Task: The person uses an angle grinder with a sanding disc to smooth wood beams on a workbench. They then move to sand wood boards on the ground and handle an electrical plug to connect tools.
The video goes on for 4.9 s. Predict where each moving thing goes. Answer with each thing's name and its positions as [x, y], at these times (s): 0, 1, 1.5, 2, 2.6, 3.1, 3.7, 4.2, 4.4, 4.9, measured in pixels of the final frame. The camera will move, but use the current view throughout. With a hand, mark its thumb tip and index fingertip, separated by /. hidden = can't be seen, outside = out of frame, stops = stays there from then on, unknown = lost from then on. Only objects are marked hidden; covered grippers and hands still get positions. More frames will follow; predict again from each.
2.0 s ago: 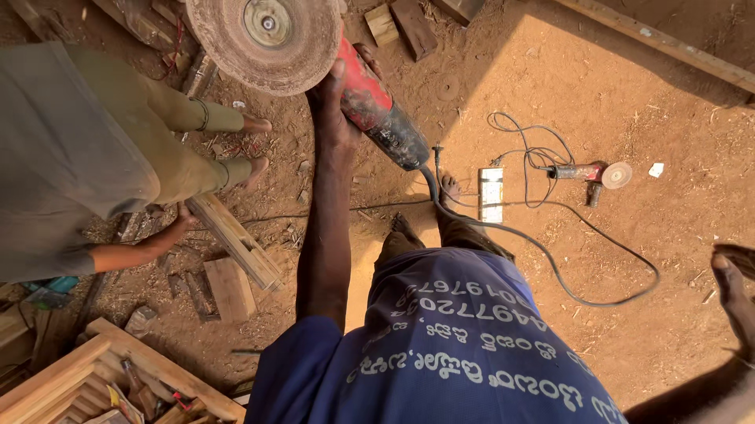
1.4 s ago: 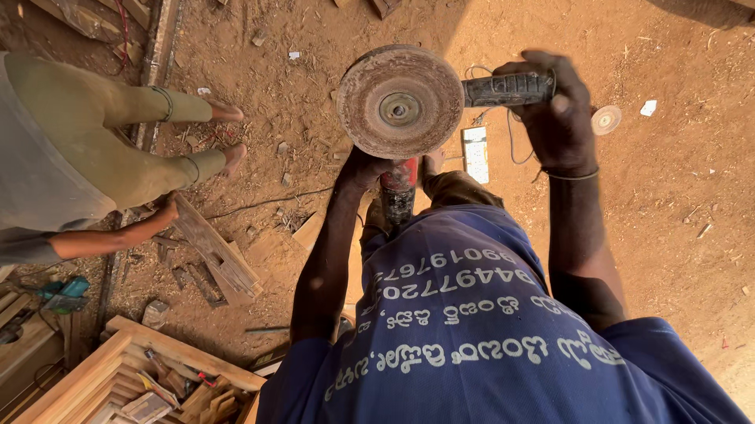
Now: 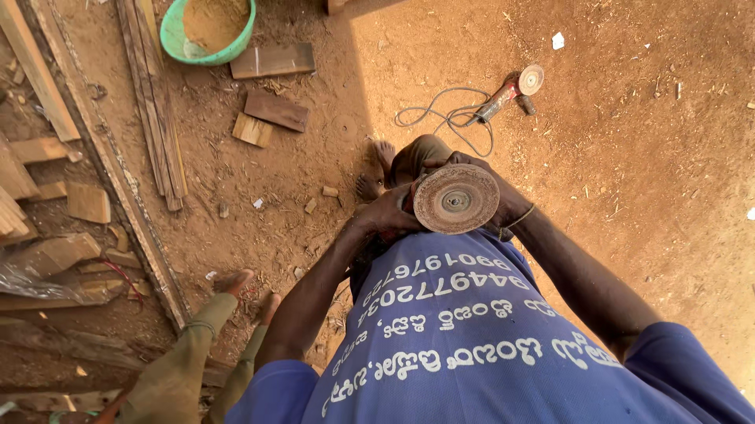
red angle grinder: [434, 218] outside outside outside outside outside outside outside outside outside
worn brown sanding disc: [455, 199] outside outside outside outside outside outside outside outside outside
metal lock nut: [455, 200] outside outside outside outside outside outside outside outside outside
left hand: [425, 228]/[428, 183] outside outside outside outside outside outside outside outside outside
right hand: [442, 188]/[447, 183] outside outside outside outside outside outside outside outside outside

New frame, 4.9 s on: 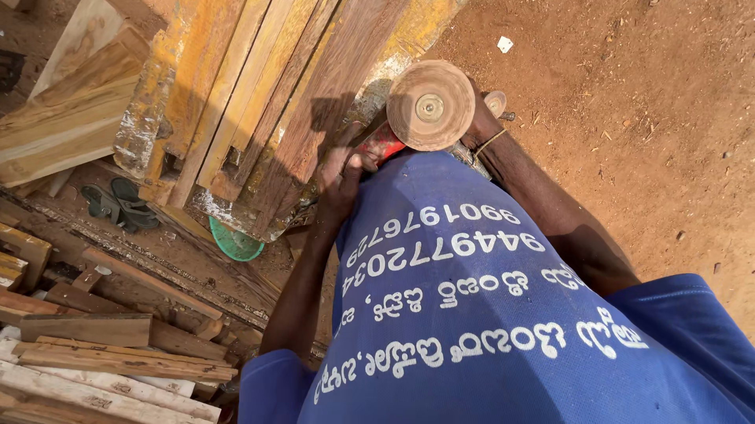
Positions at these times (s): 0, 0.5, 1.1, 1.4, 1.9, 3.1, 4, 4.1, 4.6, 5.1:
red angle grinder: [383, 144] [385, 150] [407, 133] [403, 140] [402, 135] [395, 137] [386, 145] [385, 148] [363, 128] [368, 134]
worn brown sanding disc: [431, 106] [423, 108] [428, 106] [424, 114] [423, 110] [419, 112] [413, 120] [405, 115] [386, 103] [413, 112]
metal lock nut: [429, 107] [422, 110] [428, 106] [424, 116] hidden hidden hidden [404, 116] [385, 103] [438, 120]
left hand: [368, 155]/[365, 116] [401, 146]/[385, 105] [414, 146]/[426, 109] [419, 148]/[425, 109] [421, 146]/[431, 111] [417, 150]/[425, 112] [414, 148]/[421, 114] [403, 144]/[405, 113] [402, 125]/[406, 99] [441, 120]/[447, 94]
right hand: [429, 92]/[420, 89] [425, 97]/[417, 91] [427, 99]/[423, 86] [424, 94]/[416, 93] [418, 101]/[414, 94] [422, 92]/[414, 91] [416, 99]/[406, 98] [424, 99]/[414, 98] [409, 89]/[416, 77] [413, 97]/[421, 83]

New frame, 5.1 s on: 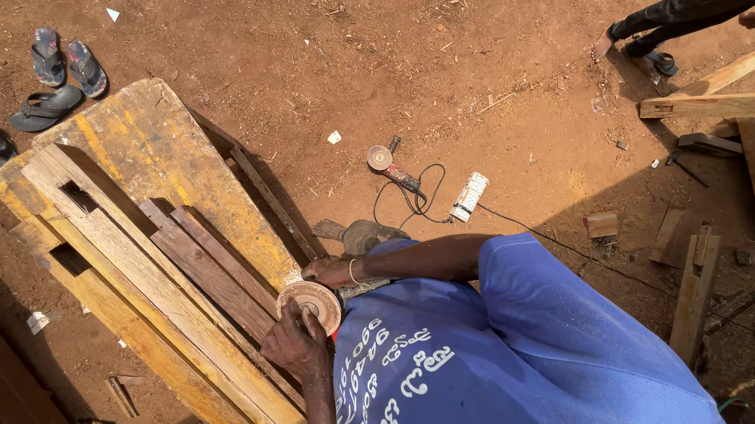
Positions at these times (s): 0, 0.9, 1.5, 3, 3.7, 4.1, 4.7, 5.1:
red angle grinder: [323, 338] [326, 337] [327, 335] [336, 328] [348, 306] [346, 304] [337, 315] [342, 320]
worn brown sanding disc: [309, 310] [309, 307] [308, 306] [314, 304] [317, 288] [314, 288] [314, 299] [316, 297]
left hand: [311, 307]/[290, 302] [321, 319]/[313, 303] [317, 320]/[307, 301] [317, 325]/[308, 301] [316, 303]/[306, 290] [316, 313]/[307, 299] [318, 318]/[294, 307] [317, 300]/[299, 291]
right hand: [305, 295]/[304, 275] [304, 294]/[299, 273] [306, 294]/[302, 278] [311, 293]/[307, 288] [313, 264]/[311, 271] [312, 262]/[311, 269] [307, 276]/[312, 281] [311, 278]/[313, 280]

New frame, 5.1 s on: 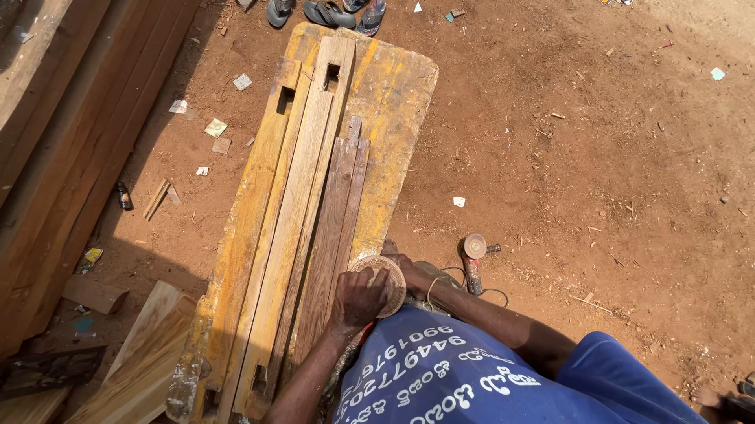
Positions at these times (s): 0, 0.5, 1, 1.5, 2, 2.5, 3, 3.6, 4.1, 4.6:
red angle grinder: [367, 322] [371, 325] [370, 319] [374, 315] [380, 314] [383, 306] [391, 299] [393, 302] [381, 320] [368, 321]
worn brown sanding disc: [377, 286] [380, 286] [381, 286] [383, 283] [386, 284] [385, 277] [389, 274] [390, 275] [396, 282] [388, 281]
metal lock nut: hidden [377, 284] [377, 287] [379, 284] [383, 285] hidden hidden hidden [356, 281] hidden
left hand: [384, 289]/[387, 270] [380, 297]/[386, 280] [383, 301]/[387, 282] [384, 300]/[387, 278] [394, 292]/[380, 265] [390, 285]/[388, 260] [383, 293]/[393, 274] [395, 297]/[388, 269] [345, 276]/[361, 271] [368, 323]/[356, 306]
right hand: [381, 271]/[378, 273] [388, 257]/[382, 266] [385, 264]/[378, 270] [387, 267]/[383, 269] [387, 268]/[384, 270] [387, 267]/[384, 266] [393, 256]/[385, 256] [395, 257]/[387, 256] [393, 262]/[385, 264] [381, 264]/[374, 261]

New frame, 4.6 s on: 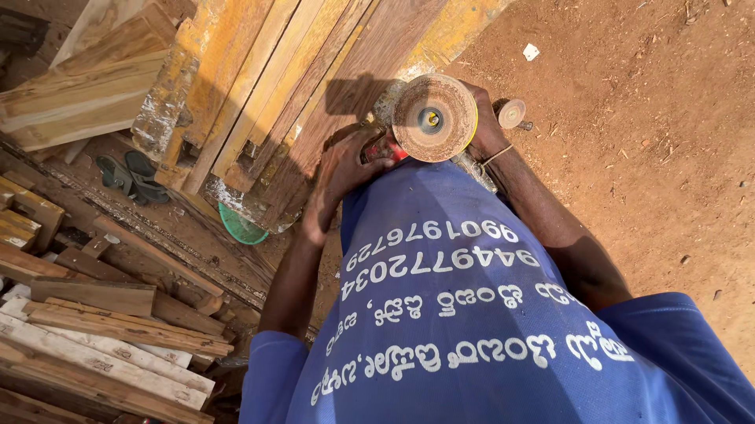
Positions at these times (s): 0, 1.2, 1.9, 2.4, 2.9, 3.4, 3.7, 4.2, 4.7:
red angle grinder: [387, 150] [328, 82] [333, 65] [329, 77] stops
worn brown sanding disc: [434, 118] [361, 42] [367, 37] [364, 45] [360, 43] [366, 38] [479, 21] [480, 43] [478, 43]
metal lock nut: hidden hidden hidden hidden [333, 88] [314, 87] hidden hidden hidden
left hand: [389, 153]/[382, 128] [343, 110]/[316, 83] [337, 66]/[312, 37] [348, 66]/[326, 43] [351, 71]/[318, 40] [324, 62]/[308, 39] [340, 51]/[310, 26] [357, 45]/[330, 21] [348, 42]/[331, 25]
right hand: [440, 93]/[431, 83] [380, 52]/[397, 14] [383, 69]/[385, 48] [392, 53]/[403, 43] [398, 56]/[401, 48] [410, 39]/[410, 42] [505, 31]/[505, 39] [507, 58]/[508, 62] [504, 59]/[507, 65]

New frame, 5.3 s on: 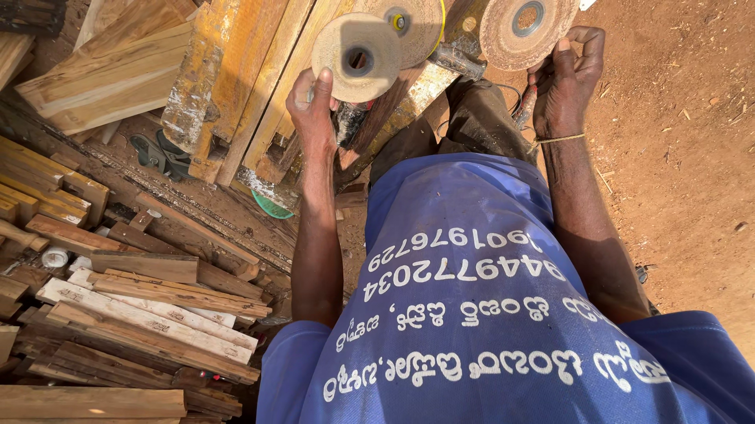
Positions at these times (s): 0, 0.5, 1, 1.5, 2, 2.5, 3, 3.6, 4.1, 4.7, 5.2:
red angle grinder: [372, 97] [372, 97] [372, 97] [372, 97] [372, 97] [372, 97] [372, 97] [372, 97] [372, 97] [353, 79] [337, 82]
worn brown sanding disc: [528, 20] [414, 30] [407, 33] [438, 20] hidden hidden hidden hidden hidden hidden hidden
pale beige sanding disc: [356, 58] [318, 37] [337, 35] [395, 34] [400, 31] [401, 30] [416, 28] [422, 33] [399, 34] [402, 36] [421, 29]
metal lock nut: [310, 97] [322, 86] [334, 76] [347, 65] [362, 52] [380, 38] [399, 23] [400, 24] [401, 25] [405, 25] [420, 21]
left hand: [329, 71]/[335, 73] [286, 61]/[301, 53] [298, 52]/[315, 49] [365, 36]/[359, 33] [373, 34]/[349, 16] [377, 34]/[354, 12] [403, 49]/[387, 10] [413, 41]/[407, 3] [375, 17]/[341, 2] [378, 17]/[374, 17] [379, 20]/[380, 11]
right hand: [564, 33]/[568, 37] [464, 29]/[468, 27] [447, 24]/[453, 14] [423, 37]/outside [421, 30]/[436, 2] [423, 30]/outside [425, 34]/outside [420, 32]/[429, 2] [409, 34]/outside [409, 23]/outside [435, 21]/outside

